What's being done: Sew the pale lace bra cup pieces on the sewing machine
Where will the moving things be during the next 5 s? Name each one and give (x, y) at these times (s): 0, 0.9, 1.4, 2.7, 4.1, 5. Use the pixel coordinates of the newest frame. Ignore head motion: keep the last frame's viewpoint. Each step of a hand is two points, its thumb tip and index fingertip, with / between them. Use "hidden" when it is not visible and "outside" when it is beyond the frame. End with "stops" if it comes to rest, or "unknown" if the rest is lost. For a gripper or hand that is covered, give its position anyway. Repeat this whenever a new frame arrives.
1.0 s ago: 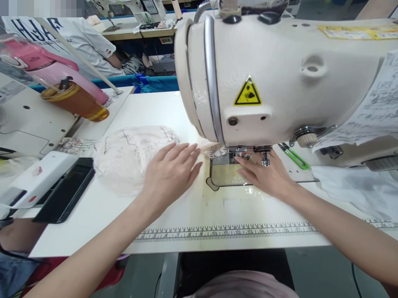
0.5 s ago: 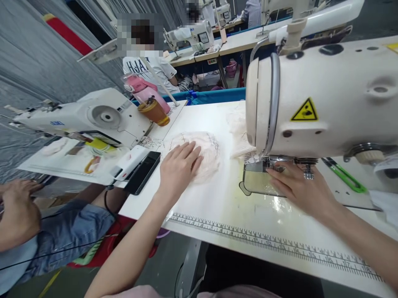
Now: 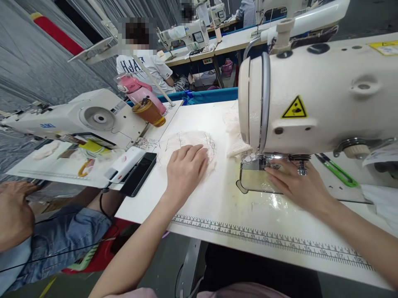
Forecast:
pale lace bra cup piece: (188, 151) (192, 157) hidden (251, 184) (253, 173) (250, 170)
left hand: (205, 156)/(206, 150) (175, 147)/(175, 146) unknown
right hand: (272, 176)/(268, 169) (273, 174)/(271, 171) (277, 169)/(270, 164) (275, 171)/(261, 160) (279, 191)/(271, 190) (269, 184)/(266, 186)

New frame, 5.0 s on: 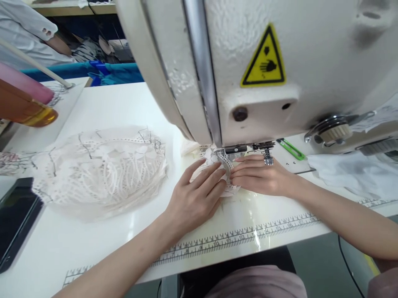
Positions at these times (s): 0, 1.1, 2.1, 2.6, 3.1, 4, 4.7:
pale lace bra cup piece: (213, 172) (213, 166) (207, 161) (207, 161) (206, 160) (205, 158) (203, 157)
left hand: (222, 187)/(228, 184) (226, 184)/(233, 172) (213, 176)/(221, 171) (219, 176)/(224, 159) (222, 177)/(228, 161) (218, 173)/(224, 170) (210, 173)/(225, 159)
right hand: (237, 181)/(234, 184) (241, 169)/(235, 170) (232, 172)/(225, 175) (237, 166)/(228, 170) (241, 161)/(235, 165) (238, 164)/(225, 167) (231, 169)/(221, 174)

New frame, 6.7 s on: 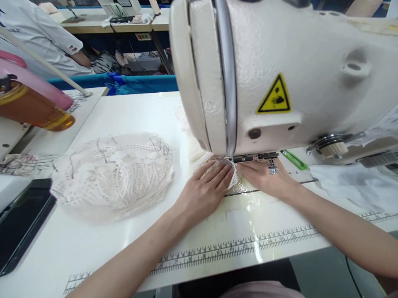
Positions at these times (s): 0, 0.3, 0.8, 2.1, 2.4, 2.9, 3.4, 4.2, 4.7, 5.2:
pale lace bra cup piece: (211, 166) (210, 163) (208, 159) (206, 158) (205, 157) (206, 158) (204, 158) (201, 154) (199, 144) (197, 133)
left hand: (225, 184)/(237, 171) (219, 184)/(231, 171) (219, 181)/(231, 168) (226, 181)/(231, 166) (226, 180)/(233, 165) (226, 181)/(232, 166) (227, 179)/(229, 164) (226, 178)/(226, 161) unknown
right hand: (252, 166)/(239, 167) (246, 168)/(235, 171) (237, 173)/(230, 179) (248, 167)/(234, 169) (241, 163)/(231, 165) (237, 175)/(234, 169) (232, 178)/(230, 165) (242, 163)/(238, 163) (243, 162)/(242, 160) unknown

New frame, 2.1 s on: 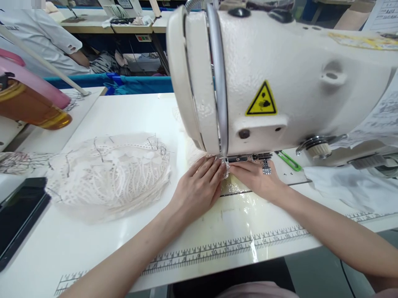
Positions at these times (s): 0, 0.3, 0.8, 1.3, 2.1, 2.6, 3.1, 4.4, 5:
pale lace bra cup piece: (202, 159) (201, 157) (202, 159) (200, 159) (198, 155) (196, 145) (194, 134) hidden hidden
pale lace bra cup piece: (109, 175) (109, 175) (109, 175) (109, 175) (109, 175) (109, 175) (107, 178) (221, 195) (218, 195)
right hand: (244, 168)/(230, 169) (237, 164)/(227, 166) (233, 176)/(230, 170) (228, 178)/(226, 166) (238, 164)/(235, 164) (239, 163)/(238, 161) unknown

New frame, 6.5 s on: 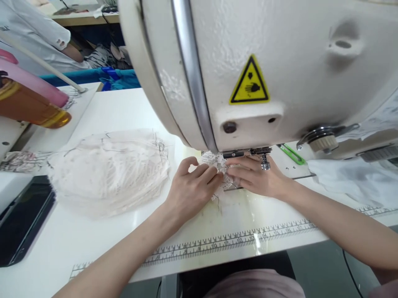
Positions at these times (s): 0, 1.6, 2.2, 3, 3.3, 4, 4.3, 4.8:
pale lace bra cup piece: (211, 178) (211, 173) (206, 172) (210, 167) (211, 167) (208, 164) (208, 164) (207, 167)
left hand: (212, 172)/(217, 177) (211, 180)/(231, 165) (205, 175)/(222, 163) (214, 180)/(220, 161) (216, 180)/(222, 162) (217, 177)/(226, 171) (215, 176)/(221, 175) (210, 178)/(214, 180)
right hand: (239, 171)/(228, 171) (236, 168)/(230, 173) (233, 170)/(221, 174) (237, 169)/(228, 173) (241, 166)/(231, 168) (243, 164)/(232, 166) (239, 166)/(228, 169) (232, 175)/(227, 181)

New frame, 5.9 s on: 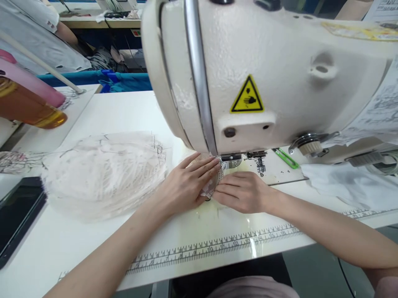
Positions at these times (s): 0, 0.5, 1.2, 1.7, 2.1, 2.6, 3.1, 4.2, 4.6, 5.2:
pale lace bra cup piece: (205, 172) (205, 169) (206, 168) (204, 166) (200, 163) (198, 161) (198, 160) (196, 158) (196, 156) (194, 153)
left hand: (208, 186)/(223, 167) (215, 186)/(222, 165) (218, 185)/(223, 163) (220, 183)/(227, 175) (216, 178)/(219, 175) (214, 176)/(219, 171) (215, 176)/(220, 166) (214, 177)/(227, 168) (216, 175)/(222, 163) (218, 174)/(221, 159)
right hand: (215, 192)/(219, 196) (224, 184)/(222, 191) (238, 171)/(234, 180) (240, 169)/(230, 178) (229, 177)/(219, 184) (230, 173)/(222, 178) (235, 167)/(225, 171) (231, 165)/(227, 162) (229, 172)/(224, 165) (227, 172)/(222, 164)

